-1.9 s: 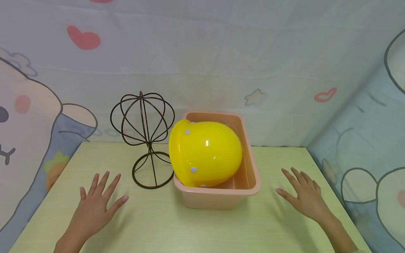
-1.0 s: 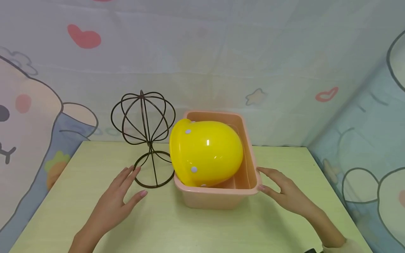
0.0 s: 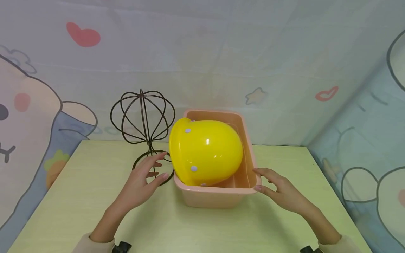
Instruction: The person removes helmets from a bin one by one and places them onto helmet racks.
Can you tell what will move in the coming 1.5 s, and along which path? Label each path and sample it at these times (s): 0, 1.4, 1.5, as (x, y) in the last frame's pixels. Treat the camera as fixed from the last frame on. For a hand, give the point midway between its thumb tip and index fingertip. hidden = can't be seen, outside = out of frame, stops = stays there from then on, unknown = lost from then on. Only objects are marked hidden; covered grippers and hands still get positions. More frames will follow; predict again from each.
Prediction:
left hand: (168, 161) (178, 151) (180, 151)

